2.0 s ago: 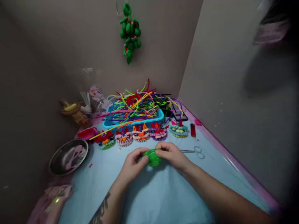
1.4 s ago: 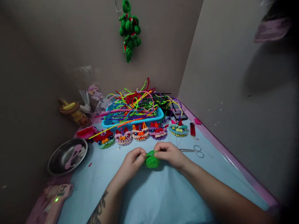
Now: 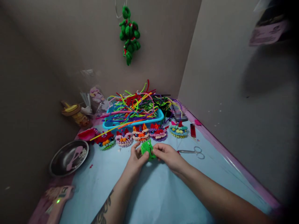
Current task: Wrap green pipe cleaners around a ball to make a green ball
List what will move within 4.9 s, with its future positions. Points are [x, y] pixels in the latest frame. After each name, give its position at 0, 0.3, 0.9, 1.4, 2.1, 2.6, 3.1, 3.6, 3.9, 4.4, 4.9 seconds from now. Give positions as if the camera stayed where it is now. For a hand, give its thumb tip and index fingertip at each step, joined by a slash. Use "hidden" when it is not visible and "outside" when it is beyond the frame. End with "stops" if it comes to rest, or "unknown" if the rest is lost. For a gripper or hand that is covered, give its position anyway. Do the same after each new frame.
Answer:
green pipe cleaner ball: [148, 149] [146, 151] [144, 150] [148, 151] [145, 158] [144, 157] [144, 157] [148, 156] [143, 156] stops
left hand: [148, 150]/[142, 144] [145, 148]/[142, 144] [149, 156]/[134, 138] [153, 163]/[140, 140] [148, 173]/[141, 144] [140, 170]/[138, 149] [131, 161]/[137, 148] [140, 154]/[142, 146] [131, 149]/[133, 143] [139, 167]/[141, 147] [143, 162]/[140, 144]
right hand: [151, 150]/[156, 155] [150, 154]/[149, 154] [153, 151]/[152, 149] [155, 151]/[155, 154] [151, 154]/[151, 145] [151, 158]/[145, 148] [144, 166]/[141, 144] [151, 165]/[147, 143] [143, 163]/[143, 146] [149, 158]/[143, 149] [151, 158]/[143, 149]

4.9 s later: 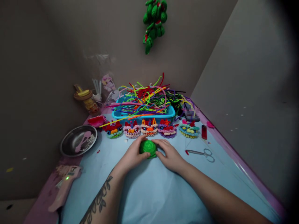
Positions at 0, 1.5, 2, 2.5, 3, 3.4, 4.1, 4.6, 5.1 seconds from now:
pile of multicolored pipe cleaners: [144, 100] [144, 100] [141, 101] [145, 94] [143, 100] [143, 100] [138, 100] [137, 101] [139, 99]
left hand: [149, 155]/[148, 137] [147, 148]/[147, 135] [149, 149]/[151, 142] [148, 148]/[151, 143] [149, 150]/[153, 146] [149, 151]/[154, 148] [149, 151]/[154, 149] [142, 144]/[148, 143] [146, 147]/[152, 147]
right hand: [158, 152]/[151, 142] [180, 98]/[178, 92] [140, 97]/[138, 100] [147, 96]/[140, 94] [142, 103]/[138, 106] [134, 108]/[131, 109] [129, 96]/[131, 98] [138, 85]/[137, 87] [160, 104]/[159, 105]

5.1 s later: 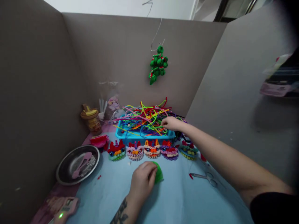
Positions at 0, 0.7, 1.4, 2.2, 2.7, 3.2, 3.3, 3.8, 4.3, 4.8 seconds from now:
short green pipe cleaner: hidden [138, 159] [140, 164] [140, 163] [138, 163] [136, 162] [136, 164] [133, 178] [131, 172] [131, 171]
long green pipe cleaner: hidden hidden hidden hidden [123, 144] [151, 159] [153, 159] [159, 162] [160, 156] [160, 156]
left hand: [155, 171]/[160, 171] [122, 155]/[124, 154] [133, 159]/[134, 159] [132, 158]/[133, 160] [120, 154]/[123, 153] [127, 152]/[127, 151] [129, 152]/[128, 152] [129, 151]/[133, 152] [141, 156]/[137, 153] [140, 155]/[136, 156]
right hand: [164, 126]/[163, 127] [154, 166]/[154, 170] [142, 128]/[138, 128] [110, 133]/[112, 134] [123, 165]/[118, 165] [178, 162]/[173, 158] [180, 161]/[176, 158] [186, 157]/[183, 155] [190, 155]/[188, 153] [190, 155]/[188, 152]

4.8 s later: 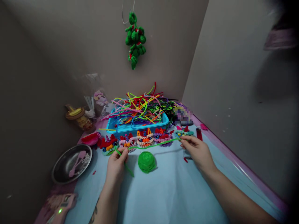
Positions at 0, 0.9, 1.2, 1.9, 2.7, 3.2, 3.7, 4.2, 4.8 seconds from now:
green pipe cleaner ball: [147, 162] [147, 162] [147, 162] [147, 162] [149, 160] [150, 164] [154, 169] [162, 171] [162, 170]
short green pipe cleaner: [125, 163] [124, 167] [127, 175] [117, 182] stops
long green pipe cleaner: [150, 146] [154, 146] [168, 141] [211, 159] [202, 163] [192, 165] [190, 167] [191, 167] [198, 172]
left hand: [128, 149]/[126, 150] [128, 150]/[123, 155] [134, 153]/[131, 148] [165, 184]/[161, 183] [154, 169]/[153, 150] [151, 160]/[148, 152] [156, 164]/[152, 156] [155, 168]/[157, 169] [155, 166]/[156, 169]
right hand: [181, 140]/[180, 137] [189, 137]/[191, 130] [207, 130]/[216, 127] [167, 185]/[145, 180] [165, 156]/[162, 157] [164, 159]/[160, 160] [161, 164]/[160, 167] [163, 164]/[162, 169] [160, 164]/[160, 166]

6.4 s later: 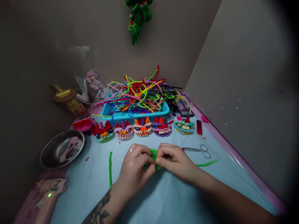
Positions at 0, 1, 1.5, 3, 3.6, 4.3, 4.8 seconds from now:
green pipe cleaner ball: [154, 159] [154, 158] [154, 160] [155, 172] [153, 154] [157, 175] [152, 151]
long green pipe cleaner: [196, 166] [177, 143] [188, 154] [178, 145] [179, 144] [182, 148] [185, 146]
left hand: [152, 162]/[154, 166] [156, 169]/[156, 169] [152, 162]/[154, 163] [157, 177]/[158, 179] [151, 161]/[155, 163] [158, 178]/[158, 178] [151, 160]/[153, 161]
right hand: [157, 159]/[161, 166] [161, 169]/[158, 173] [160, 158]/[159, 164] [162, 172]/[157, 177] [161, 162]/[158, 167] [162, 172]/[157, 178] [161, 158]/[161, 163]

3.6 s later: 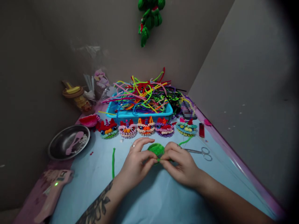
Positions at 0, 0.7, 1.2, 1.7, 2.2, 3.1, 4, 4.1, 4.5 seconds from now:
green pipe cleaner ball: [156, 152] [159, 171] [155, 148] [157, 157] [159, 173] [161, 177] [156, 164] [156, 166] [158, 177]
long green pipe cleaner: [182, 143] [185, 147] [188, 145] [192, 152] [194, 147] [197, 153] [196, 159] [195, 157] [191, 144]
left hand: [154, 158]/[157, 160] [160, 174]/[160, 174] [154, 157]/[156, 158] [156, 157]/[158, 159] [156, 158]/[156, 163] [157, 166]/[158, 170] [152, 159]/[155, 161] [153, 158]/[155, 162] [156, 163]/[156, 168]
right hand: [163, 160]/[161, 163] [164, 168]/[160, 173] [164, 156]/[163, 160] [163, 155]/[161, 156] [164, 159]/[159, 158] [167, 161]/[161, 166] [161, 156]/[160, 159] [163, 157]/[159, 158] [165, 160]/[161, 162]

